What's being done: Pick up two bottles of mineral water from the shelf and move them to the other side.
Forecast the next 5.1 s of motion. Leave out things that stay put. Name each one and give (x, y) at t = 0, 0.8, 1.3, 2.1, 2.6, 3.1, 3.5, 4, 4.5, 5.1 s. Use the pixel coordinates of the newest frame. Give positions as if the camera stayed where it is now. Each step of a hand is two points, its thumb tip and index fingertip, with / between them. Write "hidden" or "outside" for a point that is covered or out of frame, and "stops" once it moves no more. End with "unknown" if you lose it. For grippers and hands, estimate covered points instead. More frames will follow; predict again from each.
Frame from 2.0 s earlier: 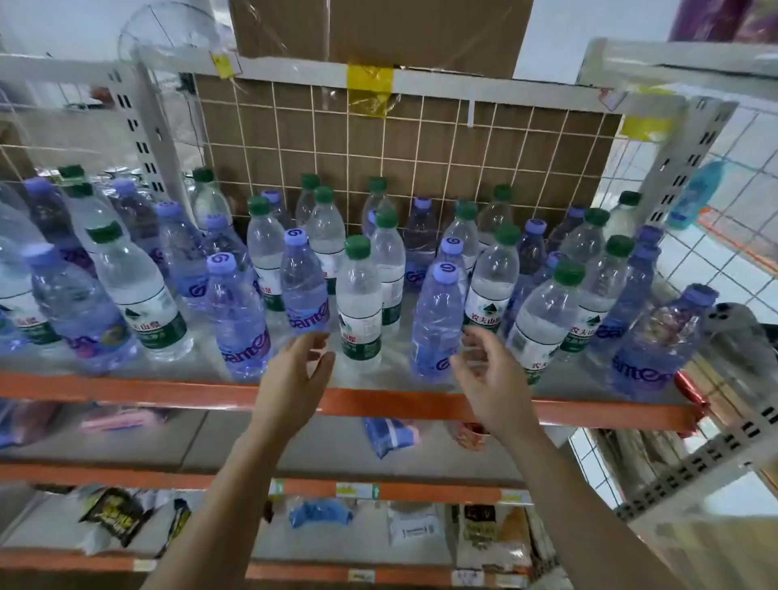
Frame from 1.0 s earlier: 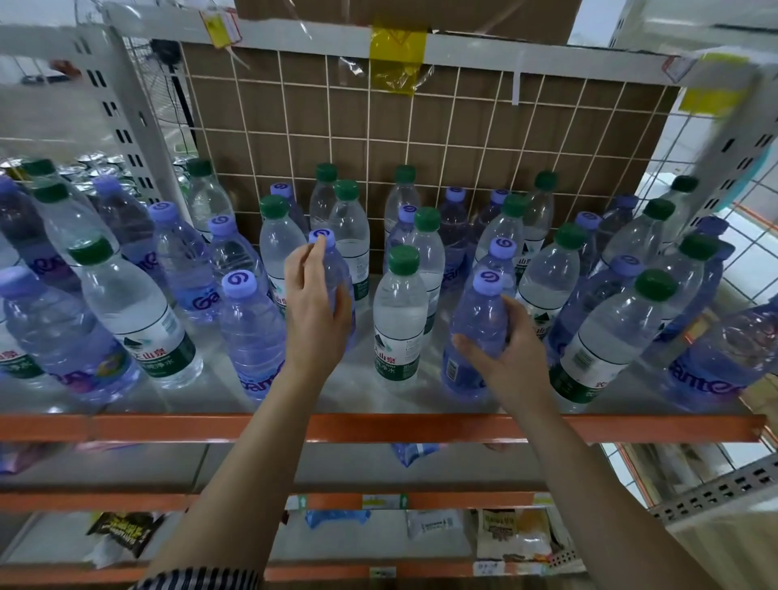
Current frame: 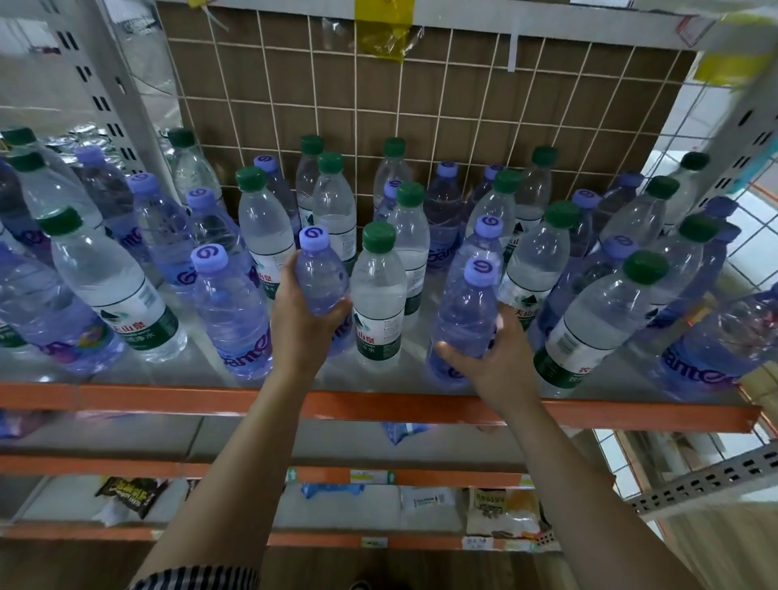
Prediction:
purple-capped water bottle: (323, 282) (186, 365) outside outside outside outside outside outside outside outside
purple-capped water bottle: (466, 322) (332, 347) outside outside outside outside outside outside stops
left hand: (350, 297)/(301, 250) (218, 363)/(124, 330) outside outside outside outside outside outside outside outside
right hand: (436, 344)/(469, 305) (304, 379)/(331, 335) outside outside outside outside outside outside outside outside

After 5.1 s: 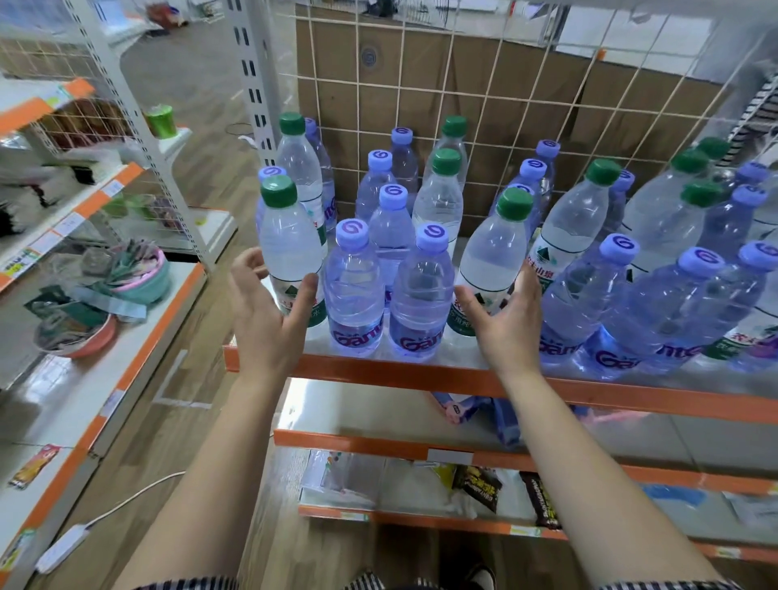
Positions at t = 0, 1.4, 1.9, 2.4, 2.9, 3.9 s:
green-capped water bottle: (293, 249) outside outside outside outside outside
green-capped water bottle: (490, 262) outside outside outside outside outside
left hand: (312, 272)/(268, 254) outside outside outside outside outside
right hand: (456, 286)/(503, 256) outside outside outside outside outside

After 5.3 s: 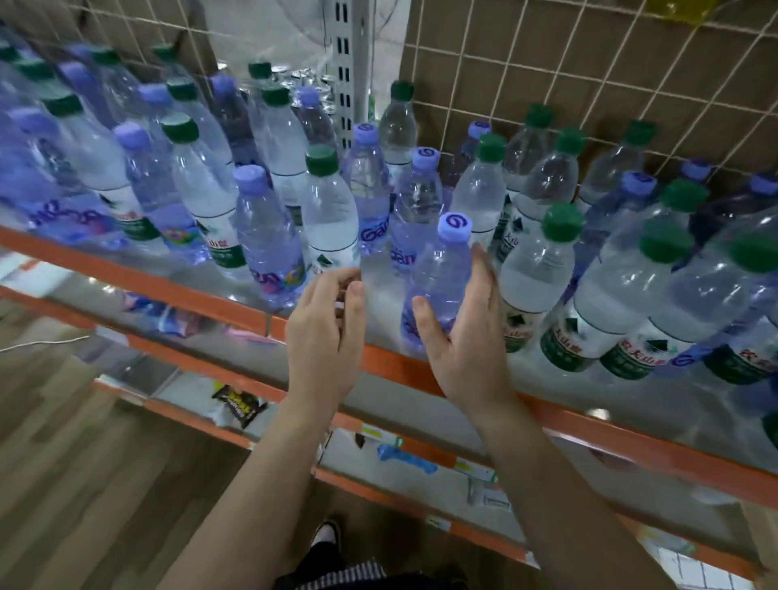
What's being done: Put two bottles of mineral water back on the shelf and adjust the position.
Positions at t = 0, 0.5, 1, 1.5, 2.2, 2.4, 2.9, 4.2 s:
purple-capped bottle with colorful label: (270, 237) (270, 232) (253, 235) outside outside outside outside outside
purple-capped water bottle: (438, 280) (417, 282) (399, 270) (150, 287) outside outside outside outside
left hand: (350, 281)/(357, 272) (258, 235)/(239, 213) (263, 241)/(240, 227) outside outside outside outside outside
right hand: (421, 298)/(469, 252) (384, 277)/(442, 248) (360, 275)/(411, 233) (99, 301)/(153, 250) outside outside outside outside

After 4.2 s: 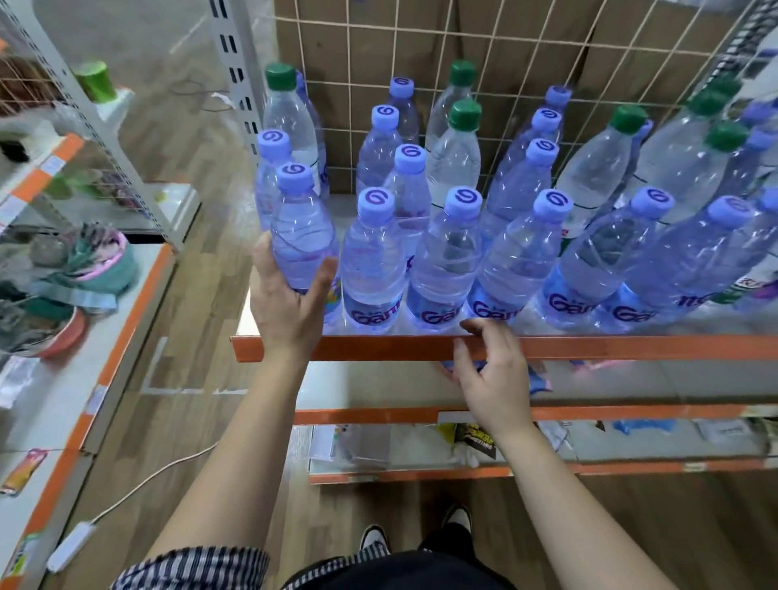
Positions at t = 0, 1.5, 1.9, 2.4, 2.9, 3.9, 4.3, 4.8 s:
left hand: (329, 252)/(282, 231) outside outside outside outside outside outside outside
right hand: (459, 340)/(463, 326) outside outside outside outside outside outside outside

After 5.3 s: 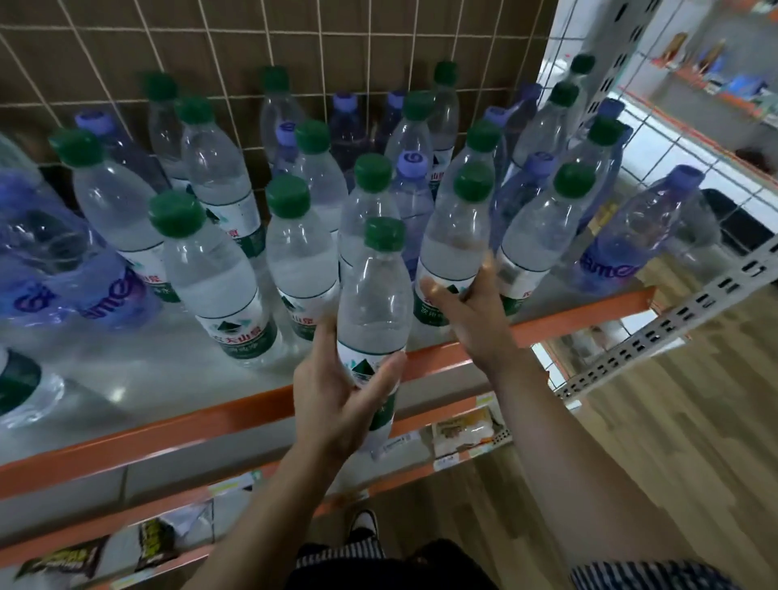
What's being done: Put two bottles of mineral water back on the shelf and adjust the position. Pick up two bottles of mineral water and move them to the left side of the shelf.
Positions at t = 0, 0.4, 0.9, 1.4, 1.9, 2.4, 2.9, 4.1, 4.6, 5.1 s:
green-capped water bottle: (373, 331) (405, 313) (611, 292) (623, 227) (603, 219) (595, 228) (609, 228) hidden hidden hidden
purple-capped water bottle: (635, 231) (635, 231) (635, 231) (635, 231) (635, 231) (637, 230) (691, 224) (259, 379) (235, 377) (198, 422)
purple-capped water bottle: (79, 262) (79, 262) (79, 262) (79, 262) (79, 262) (79, 262) (79, 262) (79, 262) (72, 243) (51, 372)
left hand: (402, 348)/(363, 304) (436, 329)/(383, 293) (633, 316)/(584, 287) (635, 251)/(595, 229) (623, 239)/(553, 225) (600, 258)/(550, 240) (613, 282)/(578, 257) (109, 321)/(46, 303) (126, 267)/(47, 263) (100, 387)/(52, 386)
right hand: (425, 280)/(454, 242) (430, 280)/(443, 235) (573, 331)/(554, 317) (612, 320)/(596, 309) (610, 322)/(598, 310) (632, 260)/(650, 233) (661, 241)/(698, 211) (239, 413)/(266, 345) (211, 396)/(251, 337) (189, 430)/(204, 379)

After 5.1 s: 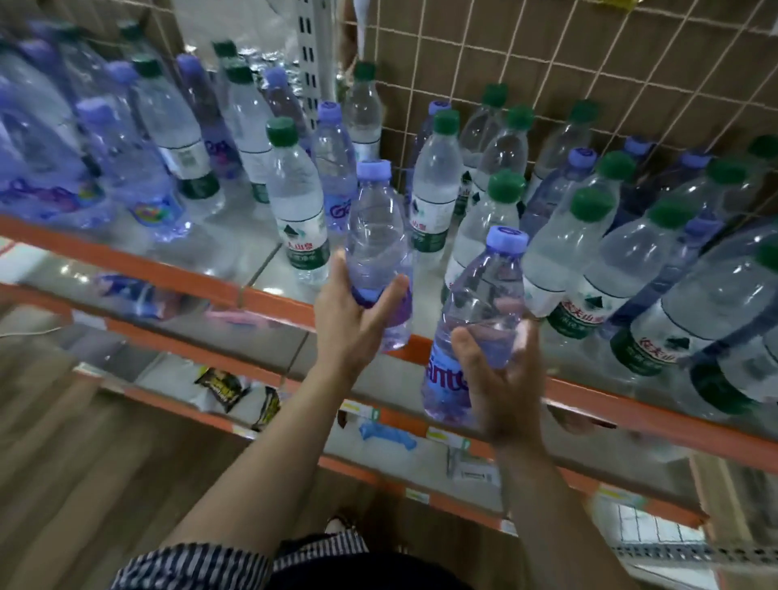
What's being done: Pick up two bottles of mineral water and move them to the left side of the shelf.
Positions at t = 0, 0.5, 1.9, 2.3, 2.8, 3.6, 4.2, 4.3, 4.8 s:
purple-capped water bottle: (477, 326) (267, 335) (182, 159) stops
purple-capped water bottle: (379, 253) (144, 327) (39, 151) (102, 171) (99, 173) (101, 188) stops
green-capped water bottle: (176, 136) (176, 136) (176, 136) (176, 136) (176, 136) (176, 136) (178, 117) (173, 106) outside
green-capped water bottle: (253, 134) (253, 134) (253, 134) (253, 134) (253, 134) (253, 134) (248, 134) (242, 121) outside
left hand: (401, 276)/(368, 263) (163, 340)/(152, 317) (45, 170)/(38, 157) (101, 194)/(83, 176) (107, 198)/(63, 167) (128, 31)/(132, 28) (170, 83)/(172, 79) (163, 63)/(168, 62) outside
right hand: (457, 330)/(483, 302) (271, 339)/(290, 311) (186, 195)/(219, 176) (189, 243)/(214, 227) (172, 235)/(203, 232) (232, 63)/(268, 59) (233, 67)/(253, 84) (233, 50)/(248, 64) outside

